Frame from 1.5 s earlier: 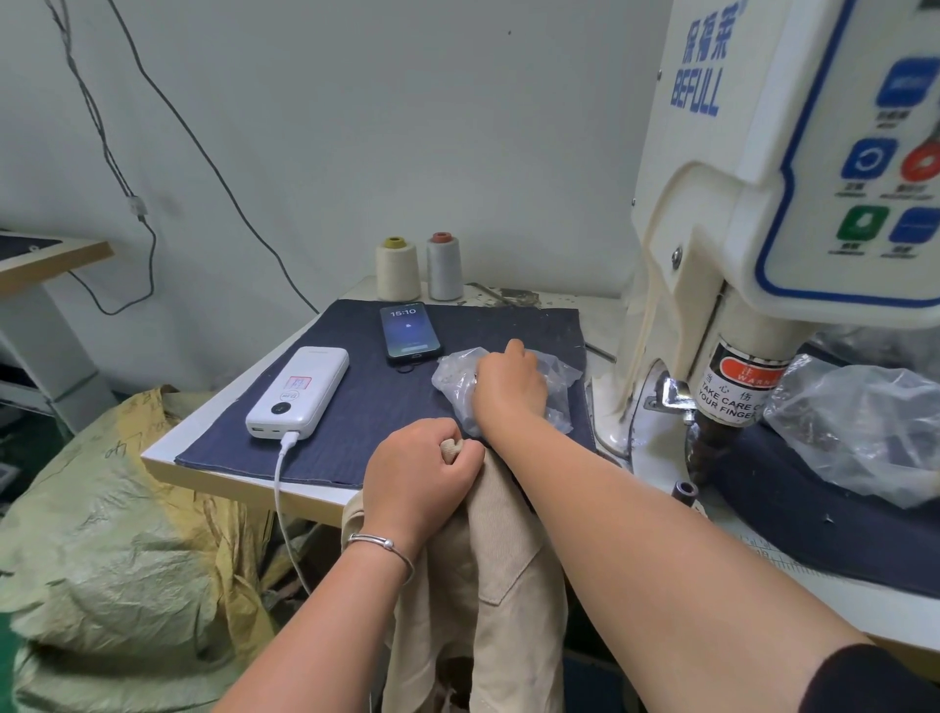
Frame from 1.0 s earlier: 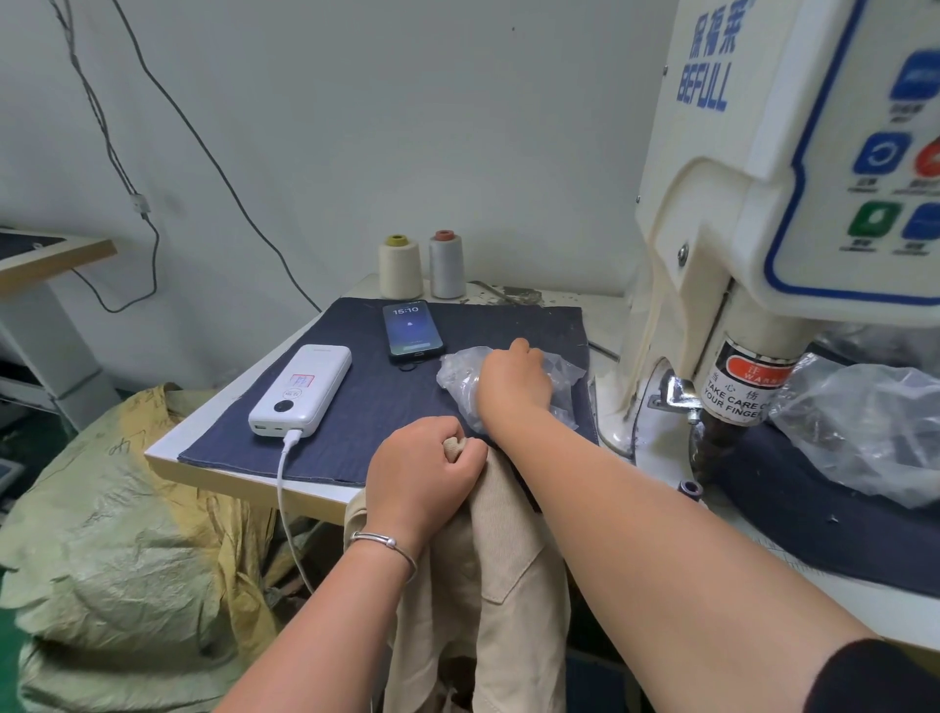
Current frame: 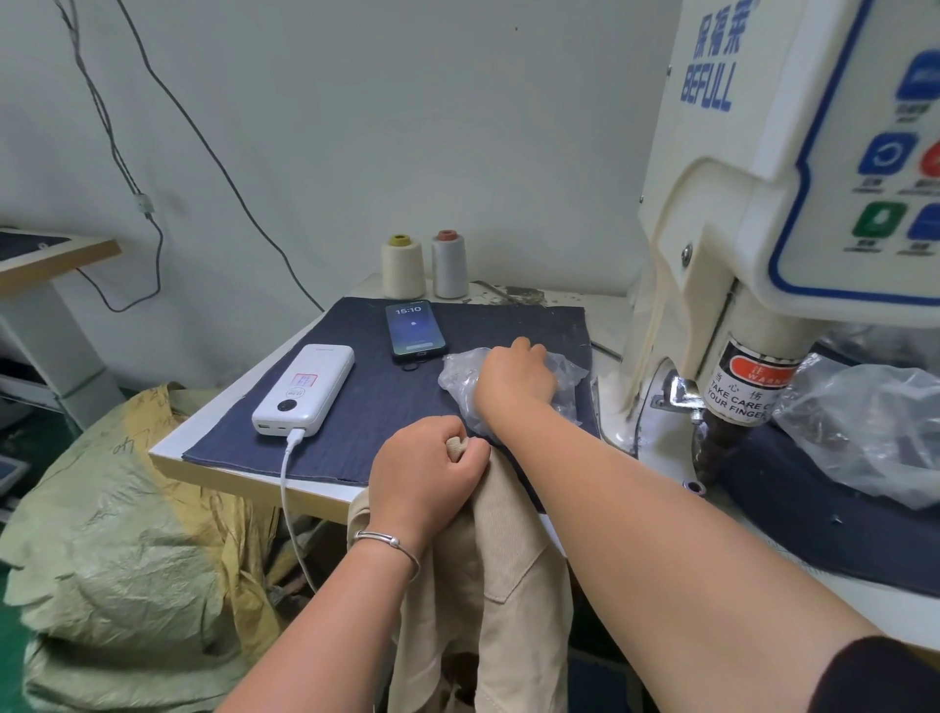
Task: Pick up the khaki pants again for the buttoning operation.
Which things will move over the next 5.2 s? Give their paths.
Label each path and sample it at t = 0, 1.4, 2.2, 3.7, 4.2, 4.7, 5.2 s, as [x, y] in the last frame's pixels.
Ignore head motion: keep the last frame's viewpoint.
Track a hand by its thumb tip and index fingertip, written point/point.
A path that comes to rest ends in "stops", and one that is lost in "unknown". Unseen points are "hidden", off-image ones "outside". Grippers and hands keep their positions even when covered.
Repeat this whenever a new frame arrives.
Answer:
khaki shorts: [482, 581] [475, 587] [474, 581] [478, 599] [518, 672] outside outside
small metal rivet: hidden hidden [843, 545] [700, 486] [705, 493] stops
left hand: [472, 440]/[446, 464] [473, 440]/[464, 462] [467, 438]/[458, 451] [472, 440]/[463, 460] [544, 504]/[502, 532] [894, 696]/[760, 588] outside/[905, 663]
right hand: [497, 390]/[502, 360] [866, 544]/[863, 546] [845, 542]/[853, 526] [696, 480]/[701, 482] [771, 628]/[777, 625] outside/[860, 709] outside

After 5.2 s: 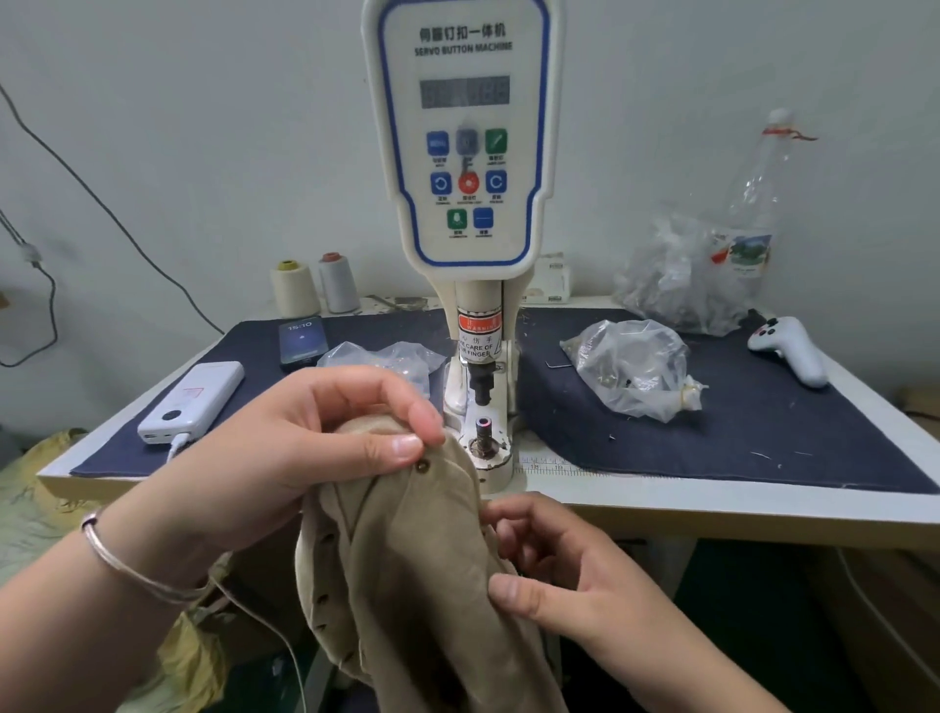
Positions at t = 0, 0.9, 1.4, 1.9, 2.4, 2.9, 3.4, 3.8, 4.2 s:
khaki shorts: [426, 573] [541, 601] [523, 593] [503, 572] [499, 531] [487, 527] stops
left hand: [427, 461]/[429, 443] [474, 514]/[489, 509] [482, 521]/[457, 540] [473, 486]/[454, 506] [454, 414]/[441, 439] [450, 423]/[441, 443] [448, 428]/[442, 442] [444, 431]/[439, 443] [441, 434]/[439, 445]
right hand: [479, 603]/[466, 531] [579, 575]/[589, 545] [540, 533]/[526, 487] [542, 523]/[551, 515] [525, 414]/[537, 431] [522, 426]/[528, 442] stops

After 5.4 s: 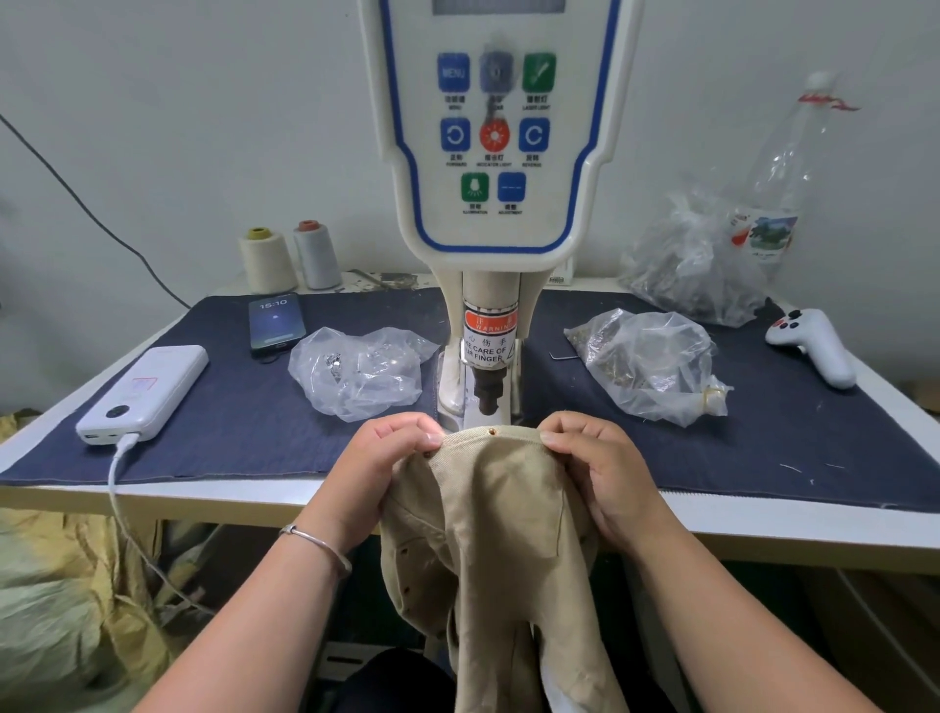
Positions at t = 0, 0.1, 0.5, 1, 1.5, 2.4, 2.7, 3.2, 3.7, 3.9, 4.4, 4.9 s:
khaki shorts: [496, 562] [492, 569] [503, 662] outside outside outside outside [603, 635] [582, 642] [601, 659] outside hidden
left hand: [436, 441]/[443, 456] [426, 438]/[452, 449] [461, 519]/[370, 551] [574, 591]/[598, 593] [568, 568]/[598, 564] unknown
right hand: [537, 438]/[538, 457] [540, 438]/[544, 465] [598, 549]/[610, 591] outside outside outside outside outside outside outside outside unknown

